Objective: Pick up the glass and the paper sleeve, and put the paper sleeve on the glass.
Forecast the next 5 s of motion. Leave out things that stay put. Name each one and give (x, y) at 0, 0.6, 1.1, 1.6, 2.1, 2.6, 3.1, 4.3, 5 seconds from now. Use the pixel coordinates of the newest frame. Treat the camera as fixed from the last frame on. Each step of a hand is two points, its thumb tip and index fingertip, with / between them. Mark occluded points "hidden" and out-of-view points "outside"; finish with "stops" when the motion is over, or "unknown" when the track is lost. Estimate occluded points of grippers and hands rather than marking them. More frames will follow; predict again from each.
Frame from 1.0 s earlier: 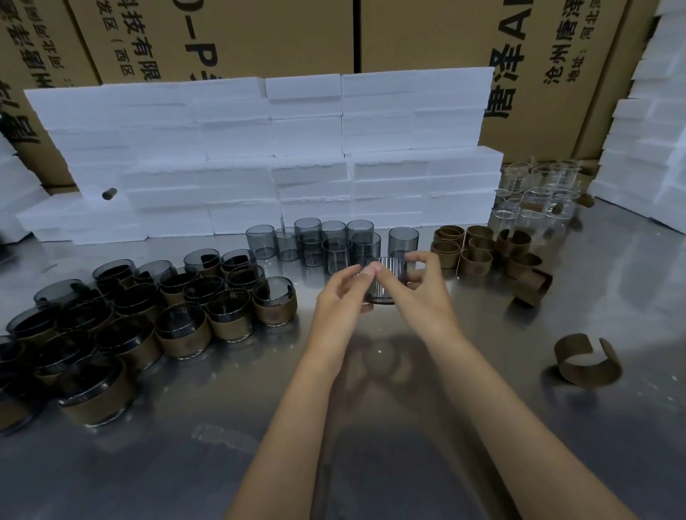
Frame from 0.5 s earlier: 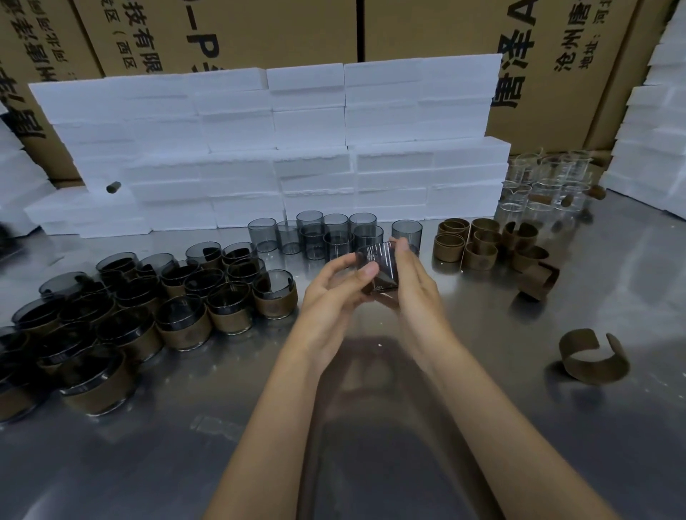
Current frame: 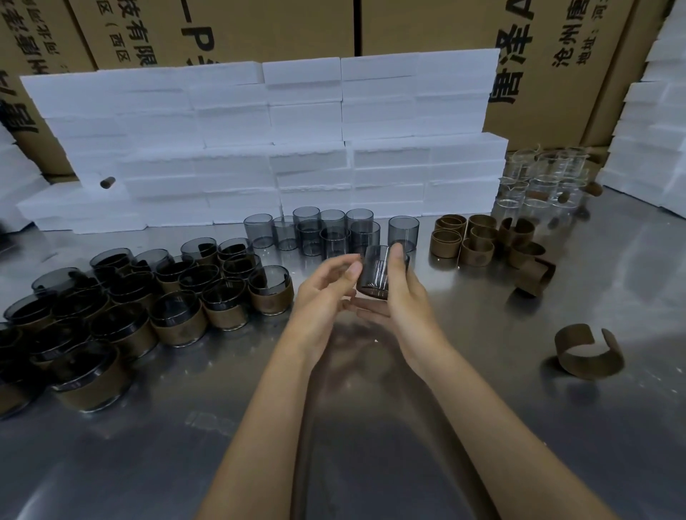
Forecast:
smoky gray ribbed glass: (378, 271) (374, 275) (378, 274) (375, 274) (372, 273) (385, 269) (369, 274) (362, 281) (350, 278)
brown paper sleeve: (476, 252) (476, 252) (476, 252) (476, 252) (476, 252) (476, 252) (476, 252) (479, 252) (361, 257)
left hand: (358, 267)/(363, 259) (395, 254)/(401, 280) (365, 257)/(359, 256) (371, 240)/(390, 266) (350, 246)/(362, 264) (379, 279)/(377, 242) (350, 257)/(359, 251) (359, 253)/(363, 261) (343, 243)/(353, 256)
right hand: (393, 245)/(370, 255) (378, 244)/(372, 266) (402, 252)/(376, 272) (362, 249)/(355, 261) (398, 252)/(371, 265) (406, 255)/(379, 267) (388, 259)/(370, 268) (439, 264)/(453, 249) (369, 259)/(372, 273)

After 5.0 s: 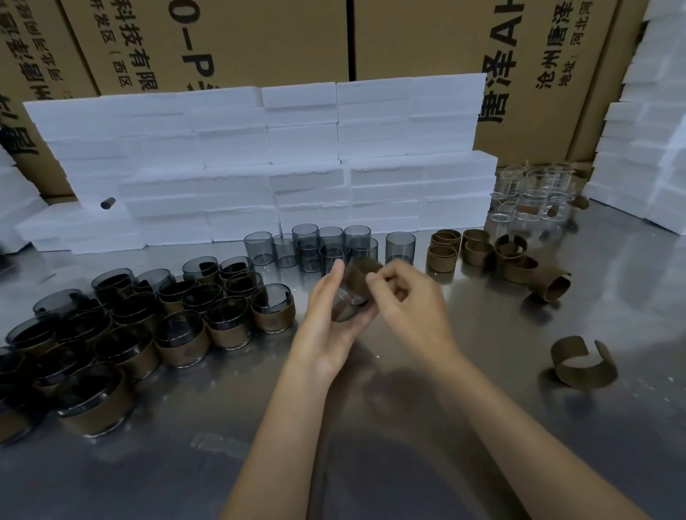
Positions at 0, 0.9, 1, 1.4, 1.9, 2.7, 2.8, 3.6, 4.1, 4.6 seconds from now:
smoky gray ribbed glass: (352, 295) (364, 301) (364, 300) (370, 296) (360, 305) (386, 333) (385, 334) (387, 333) (400, 315) (408, 298)
brown paper sleeve: (364, 277) (368, 295) (368, 295) (372, 303) (362, 308) (388, 337) (388, 338) (391, 335) (401, 317) (414, 301)
left hand: (345, 261)/(353, 273) (377, 287)/(365, 274) (379, 290)/(367, 276) (389, 290)/(380, 273) (346, 277)/(361, 286) (375, 288)/(387, 303) (368, 283)/(372, 311) (367, 268)/(371, 312) (340, 253)/(381, 285) (407, 287)/(388, 264)
right hand: (370, 277)/(373, 290) (370, 257)/(344, 282) (374, 258)/(343, 284) (396, 261)/(371, 281) (379, 275)/(353, 292) (378, 286)/(383, 302) (376, 288)/(380, 301) (376, 281)/(393, 303) (396, 287)/(370, 304) (425, 269)/(391, 273)

